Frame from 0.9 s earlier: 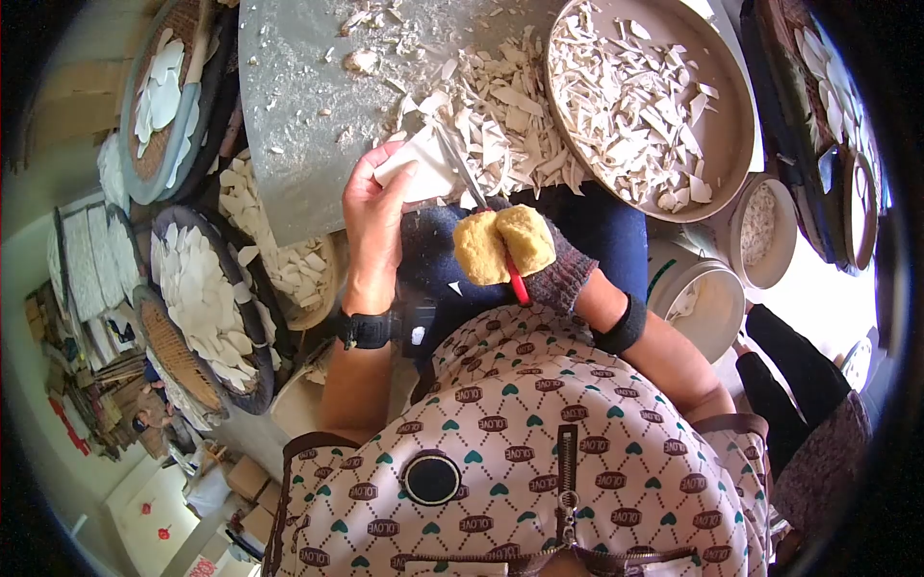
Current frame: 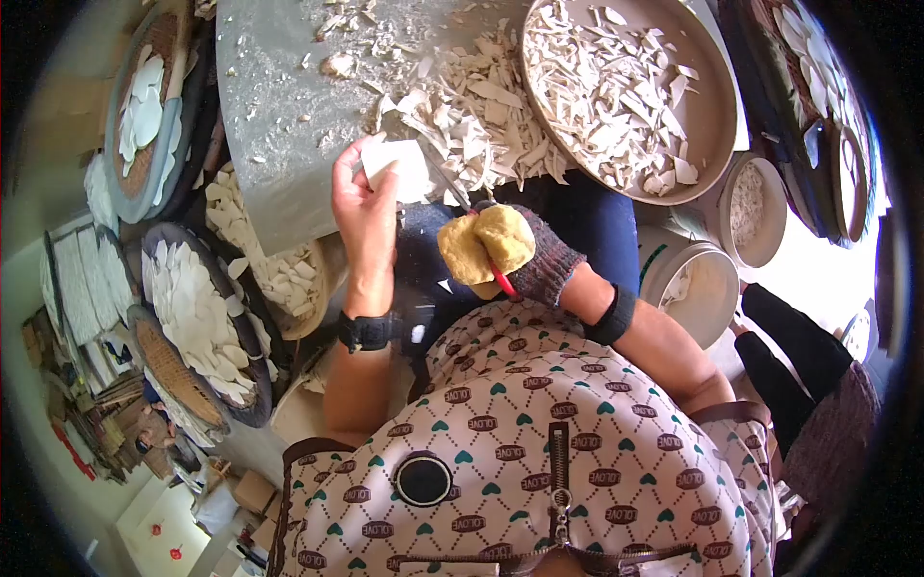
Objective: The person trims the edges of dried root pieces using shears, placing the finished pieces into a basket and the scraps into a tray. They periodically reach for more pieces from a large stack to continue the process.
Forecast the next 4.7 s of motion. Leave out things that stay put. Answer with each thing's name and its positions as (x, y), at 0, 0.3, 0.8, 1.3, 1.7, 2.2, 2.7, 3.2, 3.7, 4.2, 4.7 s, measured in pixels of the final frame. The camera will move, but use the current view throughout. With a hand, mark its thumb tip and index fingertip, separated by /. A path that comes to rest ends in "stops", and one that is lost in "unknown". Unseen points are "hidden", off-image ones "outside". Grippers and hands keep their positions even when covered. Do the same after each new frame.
shears with yellow padded red handles: (476, 231) (502, 261) (504, 222) (489, 237) (479, 256) (485, 236) (498, 240) (488, 257) (479, 238) (456, 221) (461, 207)
small squarish white root slice: (399, 169) (613, 195) hidden hidden hidden hidden hidden hidden hidden hidden hidden
jagged white root slice: hidden hidden outside outside outside outside outside (364, 20) (349, 48) (386, 107) (370, 122)
small crumbly root chunk: (338, 65) (338, 65) (338, 65) (337, 68) outside hidden hidden hidden hidden hidden hidden
left hand: (397, 165)/(371, 139) (588, 210)/(611, 144) (369, 110)/(373, 107) (342, 75)/(332, 67) outside (407, 18)/(411, 7) outside (332, 33)/(333, 27) (314, 97)/(314, 79) (363, 157)/(372, 148) (362, 144)/(354, 129)
right hand: (464, 263)/(458, 241) (473, 244)/(471, 229) (498, 234)/(490, 234) (489, 262)/(480, 257) (483, 296)/(475, 267) (497, 243)/(481, 245) (501, 278)/(490, 252) (491, 288)/(481, 265) (503, 223)/(480, 244) (474, 226)/(450, 218) (455, 252)/(441, 229)

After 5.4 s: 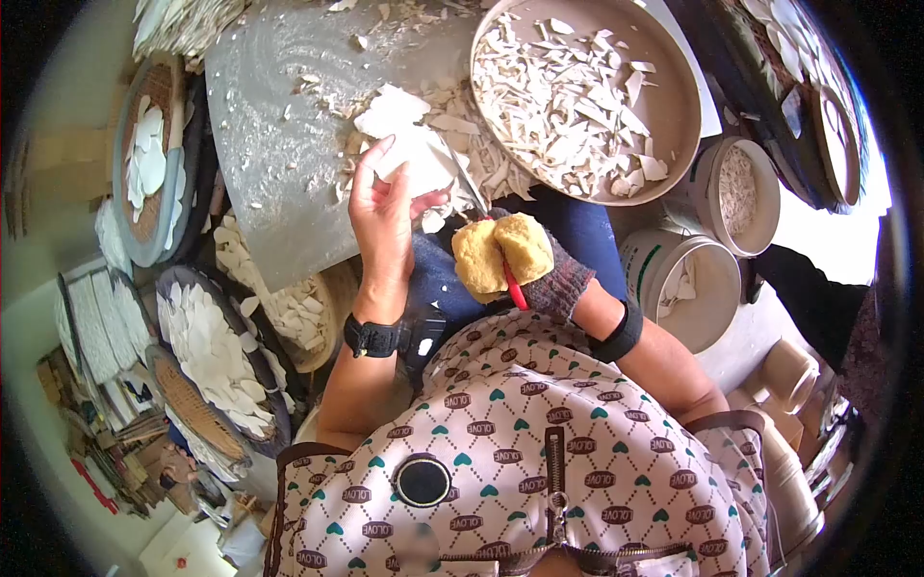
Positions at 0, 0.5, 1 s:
shears with yellow padded red handles: (489, 226) (524, 224) (518, 218)
jagged white root slice: (419, 160) (470, 156) (466, 161)
left hand: (409, 166)/(397, 139) (452, 157)/(450, 134) (448, 159)/(433, 127)
right hand: (481, 260)/(470, 246) (520, 245)/(502, 241) (507, 252)/(492, 235)

